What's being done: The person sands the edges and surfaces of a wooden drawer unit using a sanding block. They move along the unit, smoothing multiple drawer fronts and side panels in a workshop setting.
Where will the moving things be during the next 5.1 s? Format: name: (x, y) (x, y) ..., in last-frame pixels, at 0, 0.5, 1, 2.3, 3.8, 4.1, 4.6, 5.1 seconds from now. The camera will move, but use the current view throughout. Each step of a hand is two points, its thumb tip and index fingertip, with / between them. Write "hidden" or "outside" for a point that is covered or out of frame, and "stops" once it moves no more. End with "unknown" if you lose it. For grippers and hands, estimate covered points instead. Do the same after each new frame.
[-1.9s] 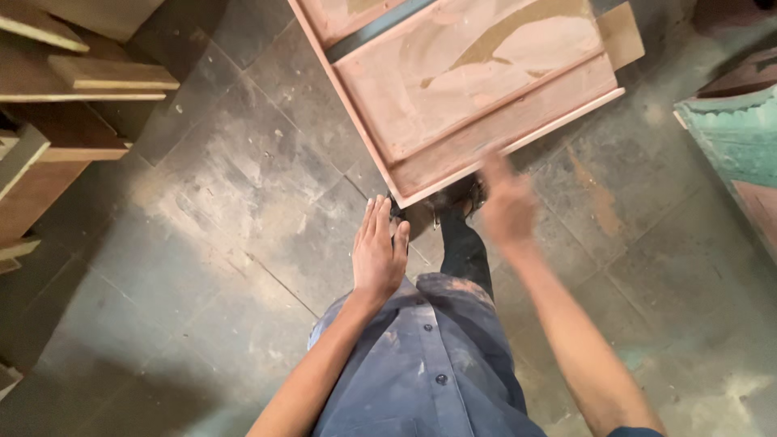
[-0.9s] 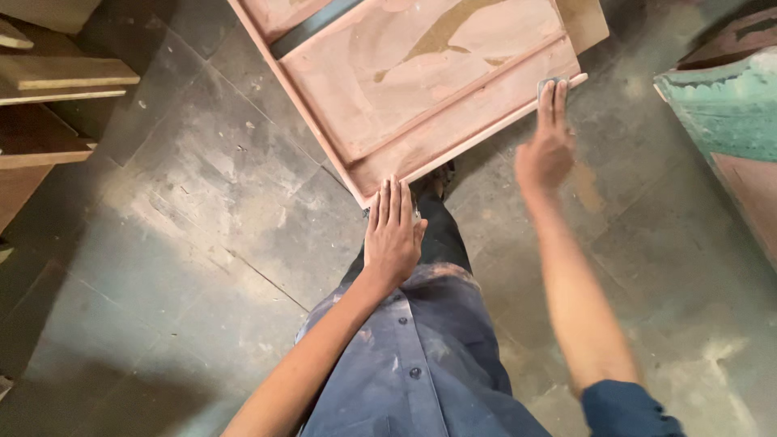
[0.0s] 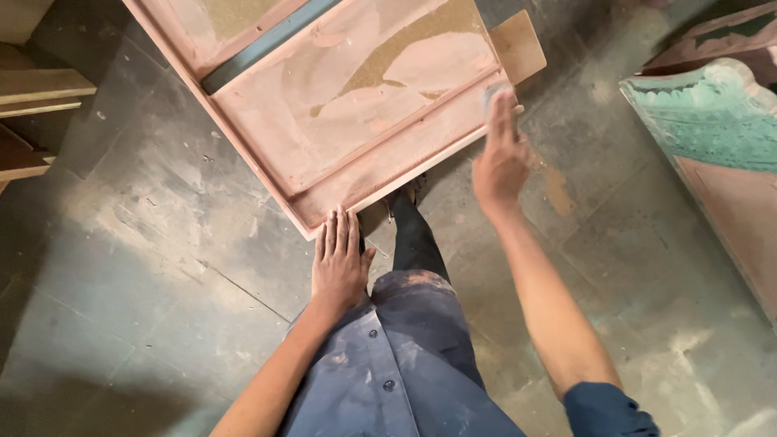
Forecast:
small grey sanding block: (495, 97) (517, 102) (516, 93) (368, 172) (566, 240) (588, 187) (606, 145) (591, 178)
left hand: (373, 250)/(348, 212) (372, 251)/(348, 213) (370, 254)/(350, 214) (337, 259)/(313, 221) (462, 150)/(486, 84) (427, 168)/(422, 109) (382, 185)/(366, 194) (310, 246)/(308, 212)
right hand: (500, 144)/(501, 93) (513, 162)/(510, 107) (502, 145)/(520, 87) (368, 208)/(366, 182) (547, 250)/(574, 223) (577, 204)/(589, 172) (615, 166)/(601, 131) (604, 193)/(582, 167)

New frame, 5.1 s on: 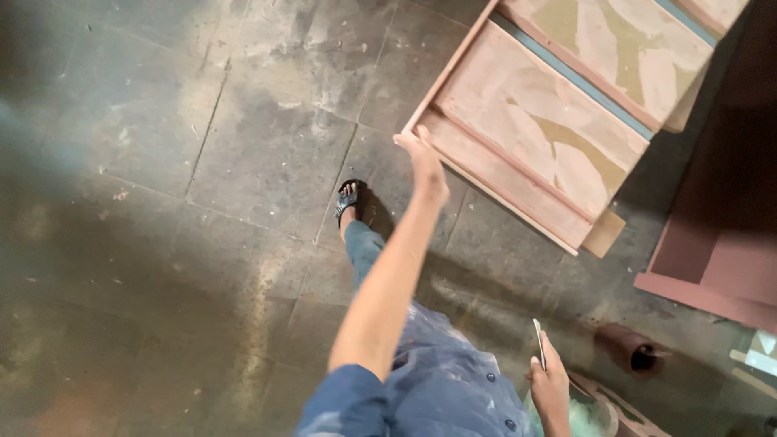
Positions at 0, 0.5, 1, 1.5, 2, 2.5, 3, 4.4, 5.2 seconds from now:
small grey sanding block: (539, 344) (525, 298) (437, 262) (377, 153) (415, 149) (426, 107) (439, 70) (417, 119) (415, 122)
left hand: (398, 135)/(409, 128) (405, 117)/(389, 131) (425, 278)/(453, 254) (382, 156)/(376, 147) (424, 161)/(408, 136) (438, 114)/(429, 86) (443, 83)/(445, 51) (434, 118)/(416, 108) (435, 130)/(410, 106)
right hand: (535, 361)/(542, 332) (518, 316)/(524, 287) (456, 263)/(448, 260) (474, 90)/(511, 77) (466, 92)/(497, 74) (464, 98)/(496, 76) (466, 95)/(497, 80) (465, 84)/(496, 72) (467, 84)/(498, 72)

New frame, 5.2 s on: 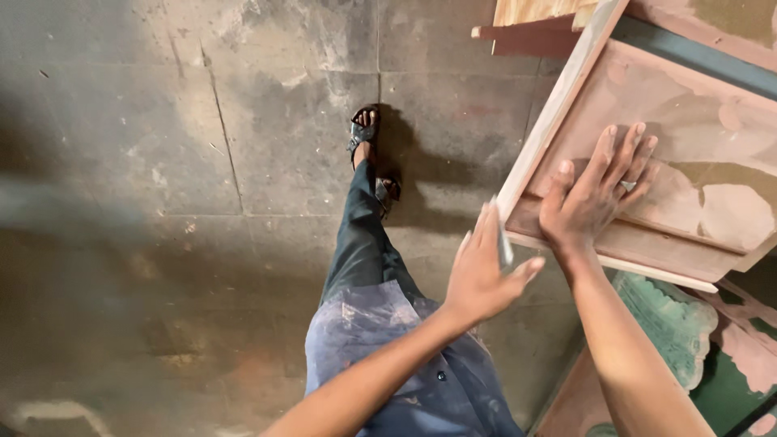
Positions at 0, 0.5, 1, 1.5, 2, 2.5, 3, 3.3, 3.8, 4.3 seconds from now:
small grey sanding block: (503, 238) (522, 205) (497, 244) (448, 295) (500, 235) (514, 214) (545, 161) (609, 44) outside outside
left hand: (536, 261)/(485, 199) (543, 220)/(507, 174) (507, 252)/(492, 205) (457, 294)/(453, 260) (518, 249)/(489, 214) (527, 224)/(507, 176) (569, 175)/(549, 113) (627, 64)/(607, 0) (629, 23)/outside outside
right hand: (566, 162)/(612, 127) (565, 167)/(610, 134) (565, 160)/(611, 127) (561, 160)/(607, 127) (565, 165)/(612, 130) (565, 165)/(613, 131) (568, 169)/(609, 136) (561, 175)/(607, 145) (561, 175)/(606, 142) (563, 164)/(607, 133)

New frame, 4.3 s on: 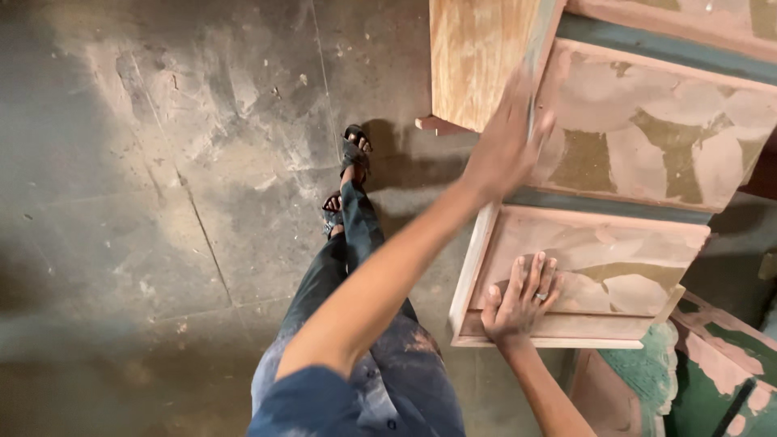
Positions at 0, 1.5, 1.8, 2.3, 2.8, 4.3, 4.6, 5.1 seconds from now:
small grey sanding block: (532, 109) (508, 164) (484, 234) (501, 195) (504, 160) hidden outside outside
left hand: (544, 125)/(525, 77) (525, 184)/(498, 153) (504, 249)/(480, 203) (517, 211)/(499, 163) (537, 206)/(504, 130) (621, 72)/(671, 70) (583, 21)/outside (596, 13)/outside
right hand: (494, 287)/(521, 260) (612, 101)/(660, 99) (608, 92)/(657, 91) (604, 97)/(656, 95) (601, 94)/(654, 93) (586, 105)/(645, 99) (586, 104)/(643, 102) (593, 103)/(649, 100)

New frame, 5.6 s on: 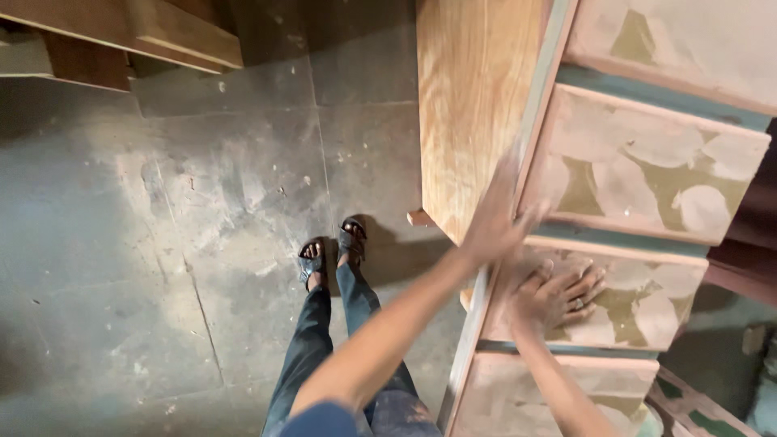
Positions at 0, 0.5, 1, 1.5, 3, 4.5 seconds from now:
small grey sanding block: (517, 180) (492, 244) (474, 333) (483, 288) (496, 273) (520, 180)
left hand: (537, 212)/(513, 165) (502, 267)/(479, 226) (493, 338)/(464, 300) (501, 312)/(474, 277) (503, 283)/(492, 246) (528, 190)/(509, 154)
right hand: (546, 263)/(587, 266) (544, 263)/(586, 262) (547, 256)/(588, 255) (546, 261)/(588, 260) (543, 261)/(587, 259) (553, 159)/(573, 125)

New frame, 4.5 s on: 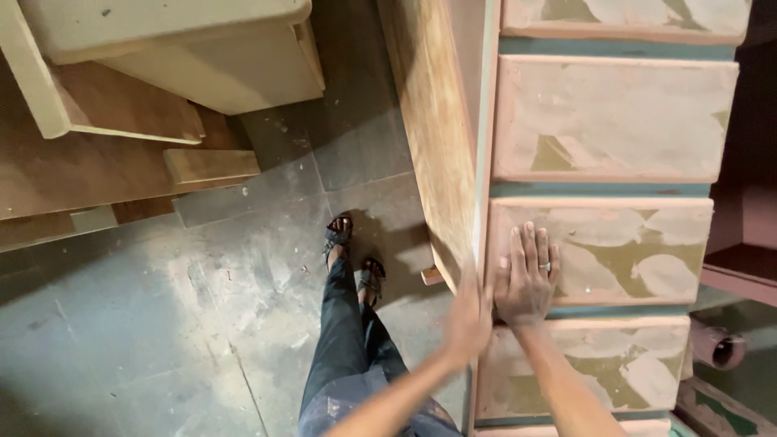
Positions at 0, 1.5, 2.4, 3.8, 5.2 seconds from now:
small grey sanding block: (481, 279) (477, 238) (474, 288) (473, 252) (475, 310)
left hand: (488, 288)/(469, 256) (483, 248)/(473, 221) (482, 299)/(471, 264) (495, 265)/(465, 231) (489, 321)/(468, 283)

